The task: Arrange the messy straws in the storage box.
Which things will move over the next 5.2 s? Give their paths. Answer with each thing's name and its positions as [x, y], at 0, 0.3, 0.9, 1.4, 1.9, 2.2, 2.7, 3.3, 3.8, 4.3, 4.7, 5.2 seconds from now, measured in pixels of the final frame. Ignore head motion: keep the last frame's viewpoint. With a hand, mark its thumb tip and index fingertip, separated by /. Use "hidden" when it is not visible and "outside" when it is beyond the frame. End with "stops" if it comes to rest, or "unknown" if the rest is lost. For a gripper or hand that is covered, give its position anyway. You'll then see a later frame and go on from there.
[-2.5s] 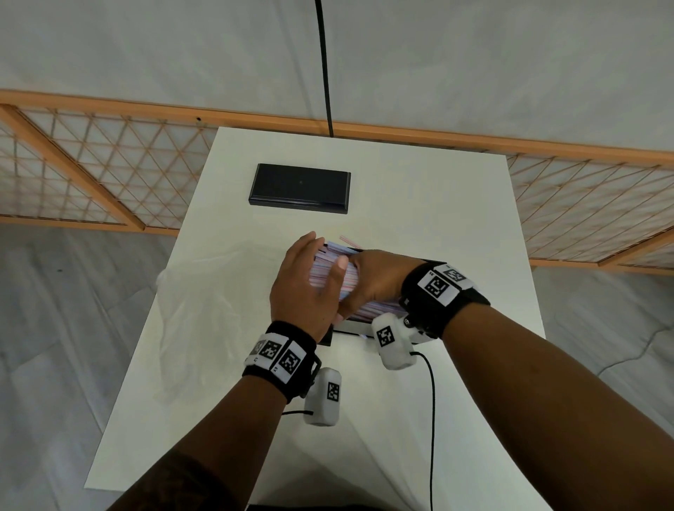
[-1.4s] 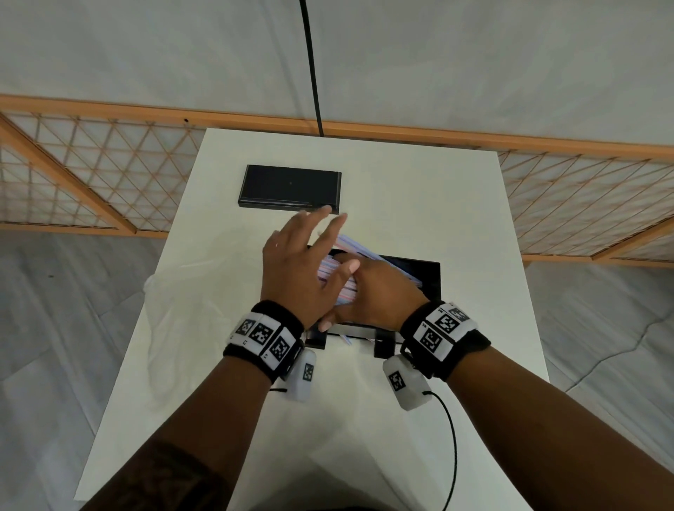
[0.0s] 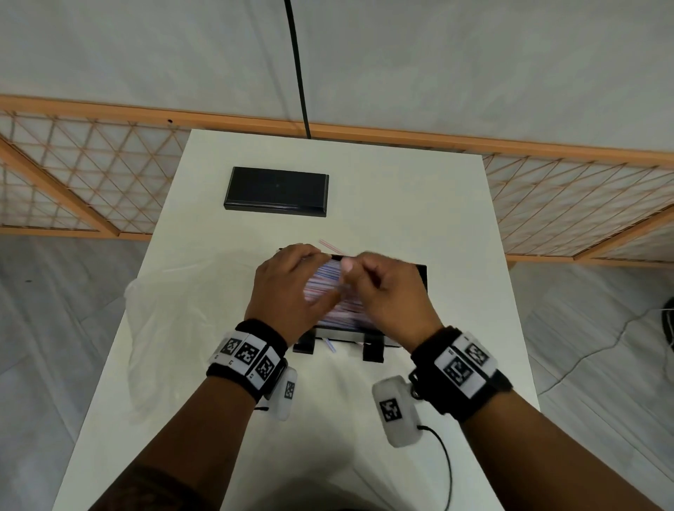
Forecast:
bundle of pastel striped straws: [345, 294] [358, 295] [358, 291] [358, 289] [356, 287] [357, 286] [370, 291] [371, 282] [359, 286] [354, 288] [345, 291] [338, 286]
left hand: [340, 291]/[326, 260] [340, 284]/[327, 258] [339, 284]/[329, 256] [334, 280]/[328, 254] [330, 275]/[331, 256] [326, 277]/[332, 256] [321, 280]/[330, 255] [331, 293]/[332, 257] [320, 270]/[331, 256] [314, 272]/[328, 258] [310, 283]/[334, 273] [289, 256]/[288, 233]
right hand: [348, 262]/[349, 288] [329, 356]/[344, 305] [315, 342]/[315, 302] [323, 353]/[314, 298] [321, 353]/[314, 300] [310, 344]/[318, 315] [300, 340]/[339, 308] [321, 308]/[325, 269] [313, 334]/[326, 292] [314, 307]/[338, 295] [378, 268]/[384, 248] [334, 295]/[351, 269]

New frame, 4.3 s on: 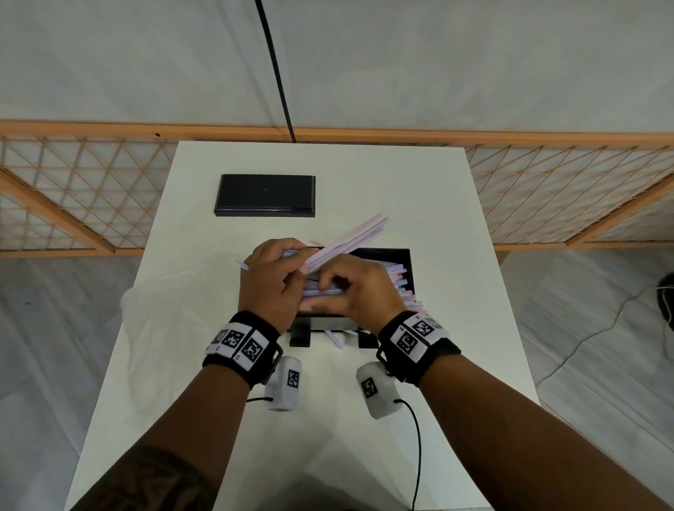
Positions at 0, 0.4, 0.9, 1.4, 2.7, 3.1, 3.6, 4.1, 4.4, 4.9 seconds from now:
bundle of pastel striped straws: [342, 280] [333, 283] [327, 280] [327, 283] [319, 281] [329, 286] [327, 282] [326, 288] [326, 292] [340, 284]
left hand: [302, 267]/[315, 253] [300, 279]/[322, 267] [277, 253]/[274, 231] [272, 254]/[270, 232] [221, 231]/[230, 230] [287, 253]/[292, 257] [304, 282]/[280, 253] [288, 281]/[283, 261] [280, 277]/[283, 258] [279, 270]/[275, 266]
right hand: [304, 300]/[327, 287] [362, 258]/[367, 239] [323, 289]/[340, 264] [324, 308]/[335, 265] [320, 313]/[341, 273] [347, 310]/[354, 260] [319, 313]/[318, 282] [315, 317]/[316, 295] [315, 316]/[315, 284] [312, 292]/[314, 272]

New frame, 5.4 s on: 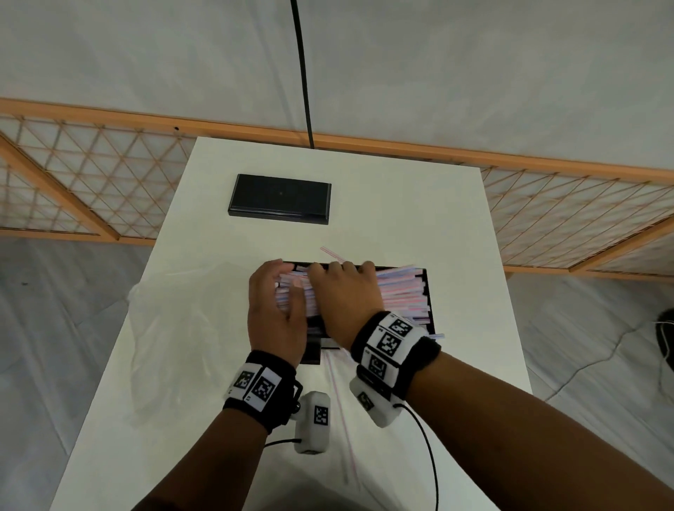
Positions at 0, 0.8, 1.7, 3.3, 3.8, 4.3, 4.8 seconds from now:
bundle of pastel striped straws: [356, 296] [353, 300] [360, 298] [367, 286] [366, 285] [355, 283] [368, 285]
pair of pastel straws: hidden [352, 352] [352, 352] [365, 339] [424, 367] [360, 272] hidden
left hand: [294, 281]/[290, 268] [310, 273]/[313, 267] [323, 281]/[323, 253] [335, 278]/[323, 239] [333, 277]/[322, 240] [291, 235]/[303, 223] [333, 279]/[337, 251]
right hand: [316, 312]/[319, 279] [358, 275]/[353, 270] [385, 335]/[404, 324] [362, 343]/[361, 338] [471, 343]/[463, 350] [406, 266]/[402, 271] [346, 383]/[366, 389]

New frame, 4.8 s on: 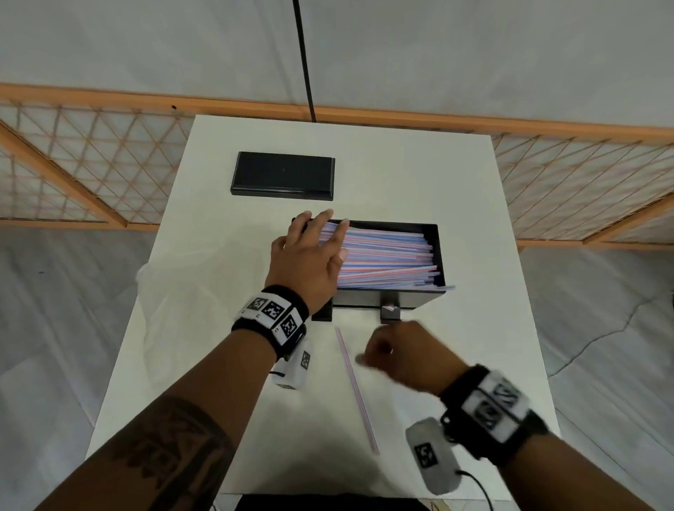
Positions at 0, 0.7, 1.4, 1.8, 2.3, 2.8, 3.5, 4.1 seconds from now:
bundle of pastel striped straws: [375, 258] [372, 264] [359, 295] [367, 298] [342, 353] [369, 301] [368, 269] [383, 268]
black open storage box: [370, 264] [370, 264] [360, 282] [368, 289] [345, 350] [368, 303] [369, 274] [371, 274]
single pastel straw: [357, 390] [450, 354] [382, 237] [438, 184] [359, 251] [388, 196] hidden hidden
single pastel straw: hidden hidden [358, 248] [412, 188] [351, 249] [381, 184] hidden hidden
single pastel straw: hidden hidden hidden hidden [338, 264] [363, 195] hidden hidden
left hand: [338, 253]/[342, 225] [331, 259]/[336, 230] [317, 284]/[322, 255] [322, 289]/[329, 259] [295, 337]/[307, 306] [325, 289]/[334, 259] [344, 266]/[345, 251] [331, 264]/[328, 237]
right hand: [355, 355]/[375, 361] [458, 360]/[467, 372] [388, 253]/[397, 259] [446, 211]/[436, 200] [370, 277]/[376, 264] [404, 219]/[411, 218] [385, 272]/[387, 257] [468, 249]/[468, 233]

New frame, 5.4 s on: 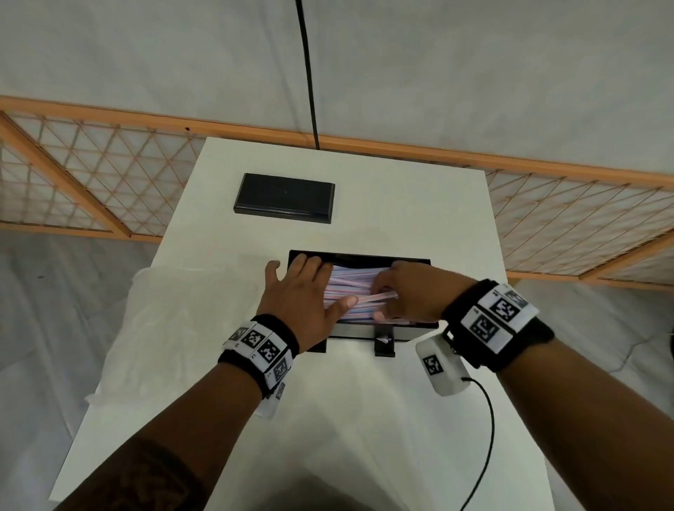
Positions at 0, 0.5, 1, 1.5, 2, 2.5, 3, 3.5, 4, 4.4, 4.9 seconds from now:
bundle of pastel striped straws: [360, 293] [367, 289] [367, 288] [368, 289] [364, 294] [362, 292] [357, 288] [355, 294] [353, 299] [354, 305] [353, 312]
black open storage box: [359, 297] [359, 297] [359, 297] [359, 297] [359, 297] [359, 297] [359, 297] [359, 297] [360, 302] [360, 307] [360, 312]
left hand: [351, 295]/[329, 269] [348, 294]/[328, 270] [344, 295]/[328, 269] [341, 289]/[328, 271] [331, 281]/[329, 271] [329, 271]/[335, 273] [329, 259]/[323, 278] [325, 280]/[324, 280] [328, 289]/[329, 280] [343, 295]/[327, 306] [349, 356]/[332, 323]
right hand: [374, 316]/[375, 294] [375, 359]/[375, 313] [366, 360]/[374, 329] [371, 354]/[376, 328] [383, 337]/[381, 302] [399, 312]/[382, 286] [367, 318]/[362, 289] [361, 284]/[365, 267] [353, 297]/[361, 288] [361, 294]/[366, 315] [353, 297]/[356, 299]

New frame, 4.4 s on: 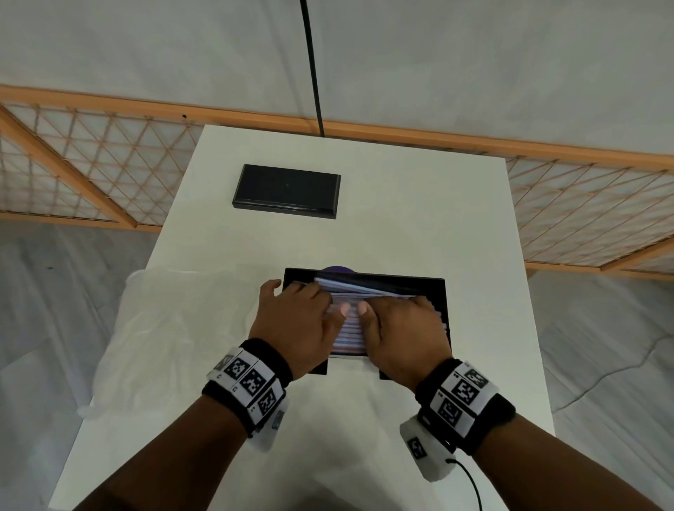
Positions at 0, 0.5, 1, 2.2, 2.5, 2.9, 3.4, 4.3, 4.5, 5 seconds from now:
bundle of pastel striped straws: [358, 315] [357, 323] [356, 328] [366, 344] [366, 344] [370, 345] [365, 342] [364, 332] [362, 332] [364, 325]
black open storage box: [364, 317] [365, 323] [365, 329] stops
left hand: [346, 306]/[329, 314] [352, 372]/[334, 333] [354, 372]/[338, 339] [357, 379]/[336, 322] [355, 347]/[333, 321] [345, 338]/[342, 294] [354, 349]/[333, 298] [332, 329]/[330, 303] [334, 330]/[335, 308] [338, 309]/[327, 325]
right hand: [366, 304]/[372, 326] [357, 308]/[361, 306] [342, 328]/[354, 320] [347, 329]/[346, 343] [350, 332]/[353, 349] [345, 330]/[347, 335] [343, 339]/[338, 318] [366, 331]/[350, 302] [369, 365]/[374, 340] [352, 350]/[357, 303]

